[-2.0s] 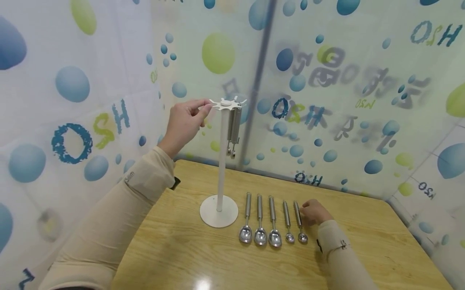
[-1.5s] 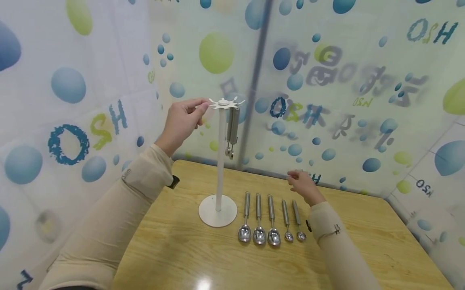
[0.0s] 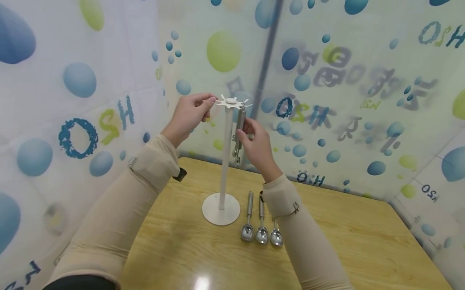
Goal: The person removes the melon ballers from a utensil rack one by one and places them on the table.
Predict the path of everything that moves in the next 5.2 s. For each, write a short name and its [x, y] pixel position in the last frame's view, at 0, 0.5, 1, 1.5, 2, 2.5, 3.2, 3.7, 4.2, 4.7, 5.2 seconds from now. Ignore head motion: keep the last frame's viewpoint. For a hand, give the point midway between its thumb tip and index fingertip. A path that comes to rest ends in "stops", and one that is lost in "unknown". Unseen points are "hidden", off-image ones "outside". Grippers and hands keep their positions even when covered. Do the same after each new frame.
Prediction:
small steel melon baller: [240, 135] [239, 135] [238, 137] [239, 138] [239, 138] [239, 139] [240, 139] [241, 140] [242, 139] [250, 143] [263, 150]
right hand: [234, 125] [233, 126] [232, 127] [233, 127] [233, 128] [233, 129] [234, 129] [235, 129] [237, 128] [244, 131] [257, 137]

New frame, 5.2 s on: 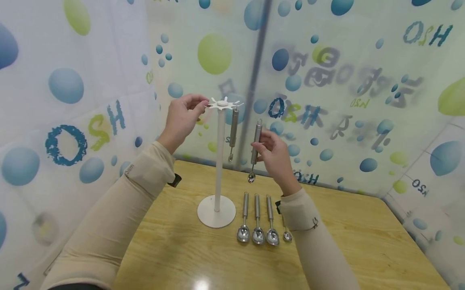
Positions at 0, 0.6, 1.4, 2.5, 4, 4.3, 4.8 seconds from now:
small steel melon baller: [256, 151] [280, 168] [310, 199] [310, 220] [311, 220] hidden hidden
right hand: [250, 138] [274, 157] [305, 187] [304, 213] [272, 155] [250, 136] [232, 126]

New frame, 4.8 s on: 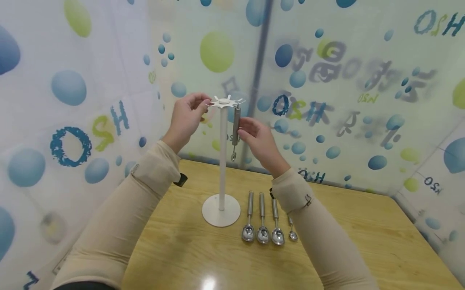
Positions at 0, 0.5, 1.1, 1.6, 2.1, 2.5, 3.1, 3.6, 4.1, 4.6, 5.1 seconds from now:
small steel melon baller: [236, 132] [234, 135] [240, 135] [240, 137] [240, 137] [241, 137] [244, 139] [250, 142] [259, 147] [270, 153] [289, 168]
right hand: [234, 125] [232, 125] [236, 127] [236, 128] [237, 128] [237, 129] [241, 132] [247, 134] [255, 137] [266, 144] [285, 157]

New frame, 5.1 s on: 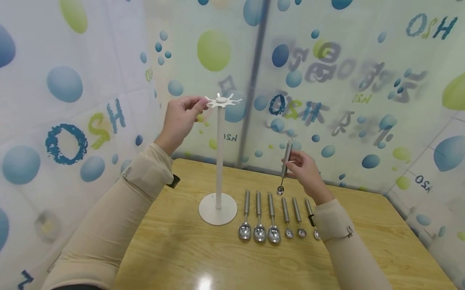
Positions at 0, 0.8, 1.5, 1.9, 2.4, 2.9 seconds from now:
small steel melon baller: [286, 166] [319, 197] [328, 218] stops
right hand: [282, 156] [316, 187] [322, 208] [320, 211] [319, 211] unknown

